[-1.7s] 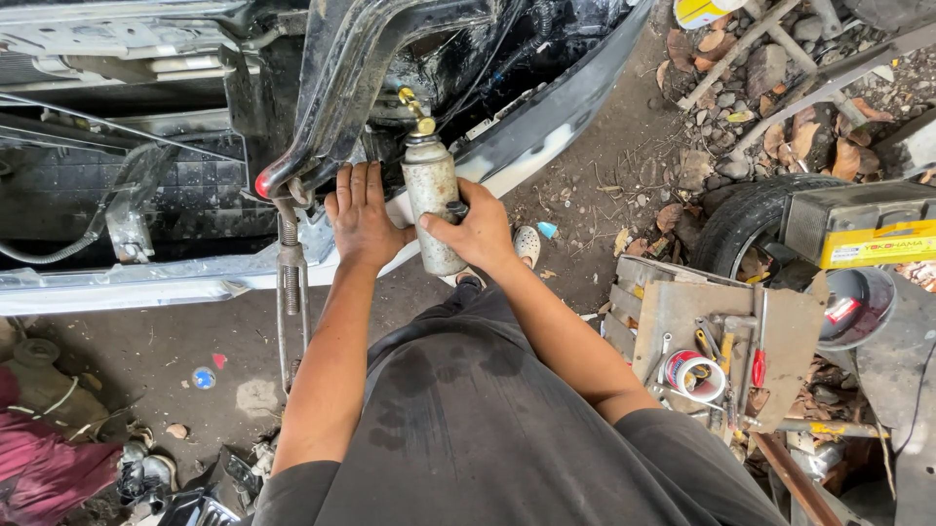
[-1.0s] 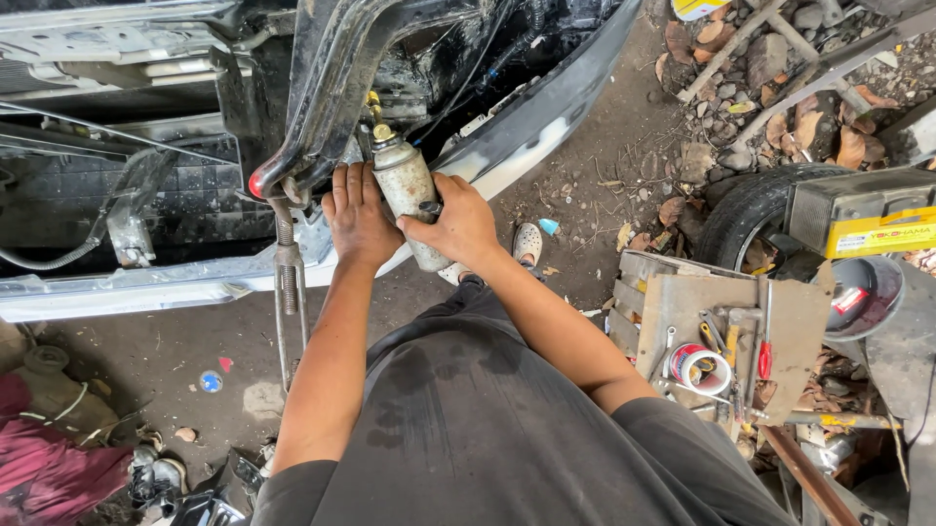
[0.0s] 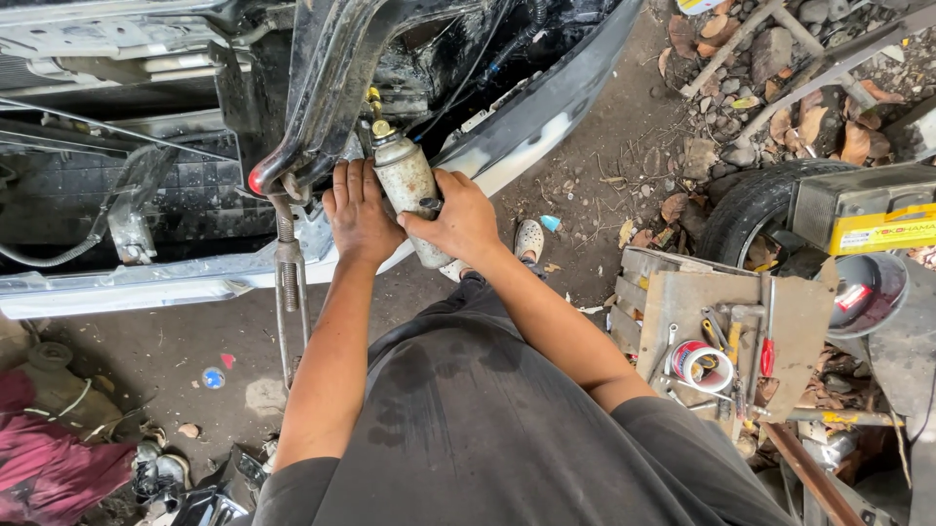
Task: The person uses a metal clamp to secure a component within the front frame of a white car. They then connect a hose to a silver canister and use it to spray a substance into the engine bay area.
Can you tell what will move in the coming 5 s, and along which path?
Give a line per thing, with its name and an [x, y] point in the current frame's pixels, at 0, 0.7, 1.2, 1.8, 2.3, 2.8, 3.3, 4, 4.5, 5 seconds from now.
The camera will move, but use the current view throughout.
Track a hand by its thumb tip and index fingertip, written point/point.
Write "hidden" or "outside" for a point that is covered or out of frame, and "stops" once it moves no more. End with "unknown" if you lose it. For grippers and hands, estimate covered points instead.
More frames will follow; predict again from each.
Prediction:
silver gas canister with brass torch nozzle: [409, 190] [443, 187] [418, 189] [432, 191] [425, 191] [410, 187] [425, 189] [448, 187] [414, 188] [426, 191]
left hand: [405, 218]/[364, 160] [426, 226]/[367, 160] [412, 221]/[369, 160] [423, 225]/[369, 162] [419, 225]/[368, 162] [406, 220]/[365, 164] [420, 225]/[368, 161] [431, 227]/[372, 164] [408, 217]/[368, 164] [422, 227]/[370, 164]
right hand: [404, 221]/[430, 175] [432, 211]/[460, 170] [411, 217]/[439, 172] [423, 216]/[451, 176] [417, 217]/[445, 176] [406, 217]/[431, 171] [419, 216]/[447, 172] [437, 212]/[466, 169] [409, 219]/[435, 173] [420, 219]/[448, 177]

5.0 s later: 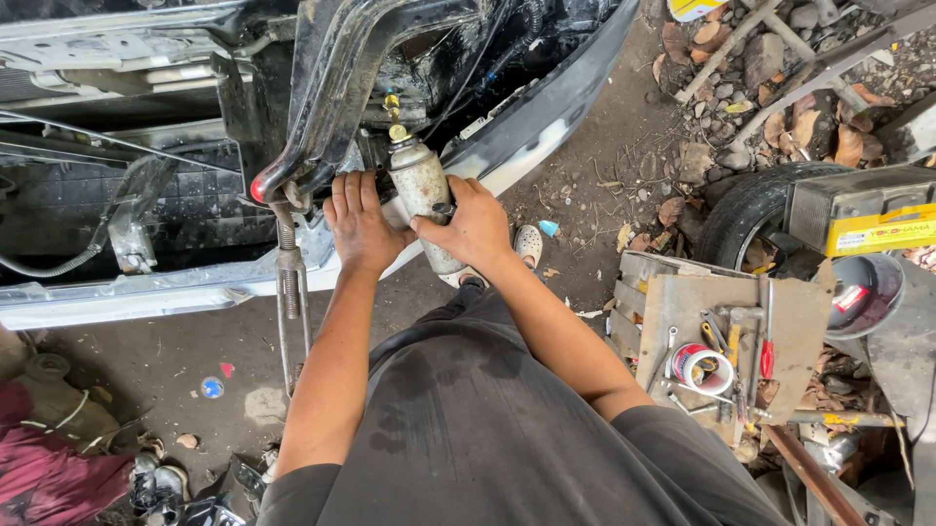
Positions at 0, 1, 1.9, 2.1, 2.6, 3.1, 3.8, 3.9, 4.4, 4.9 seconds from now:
silver gas canister with brass torch nozzle: [423, 197] [417, 193] [436, 202] [429, 201] [411, 206] [424, 204] [400, 211] [400, 211] [392, 217] [384, 210]
left hand: [417, 232]/[366, 169] [416, 230]/[367, 169] [424, 230]/[369, 166] [426, 232]/[376, 169] [419, 243]/[378, 178] [424, 236]/[373, 175] [426, 240]/[371, 176] [425, 239]/[369, 174] [411, 247]/[364, 189] [400, 235]/[370, 189]
right hand: [416, 225]/[444, 183] [412, 223]/[438, 178] [422, 222]/[447, 186] [419, 224]/[440, 190] [405, 230]/[421, 190] [415, 228]/[435, 187] [392, 235]/[411, 193] [391, 235]/[411, 194] [383, 238]/[400, 196] [376, 230]/[392, 186]

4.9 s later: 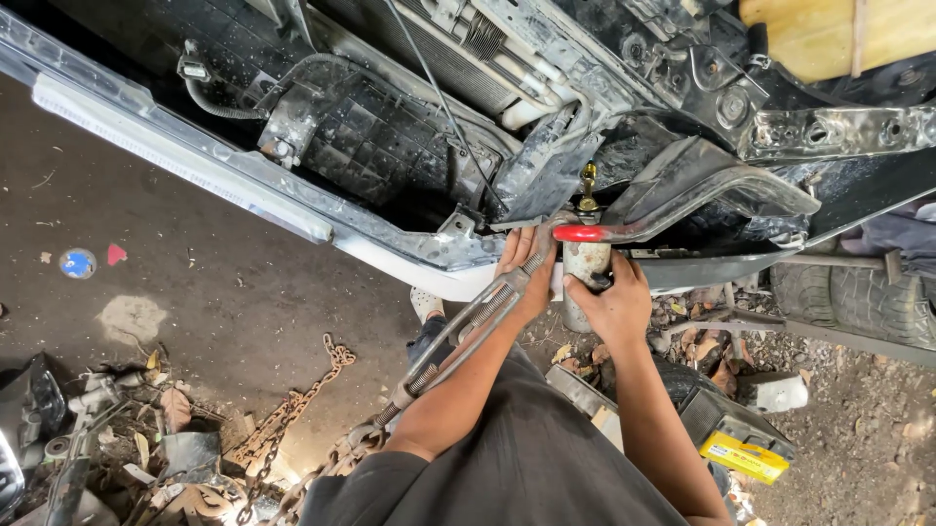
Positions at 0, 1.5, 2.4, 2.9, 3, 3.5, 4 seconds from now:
silver gas canister with brass torch nozzle: [584, 267] [622, 255] [623, 254] [620, 253] [618, 255] [602, 243] [579, 235]
left hand: [545, 279]/[551, 232] [528, 276]/[515, 215] [509, 289]/[484, 223] [527, 289]/[505, 220] [531, 289]/[509, 220] [531, 284]/[524, 209] [535, 283]/[526, 208]
right hand: [568, 279]/[602, 253] [619, 293]/[631, 253] [620, 291]/[638, 248] [617, 287]/[641, 247] [615, 290]/[640, 252] [592, 276]/[626, 245] [570, 262]/[601, 233]

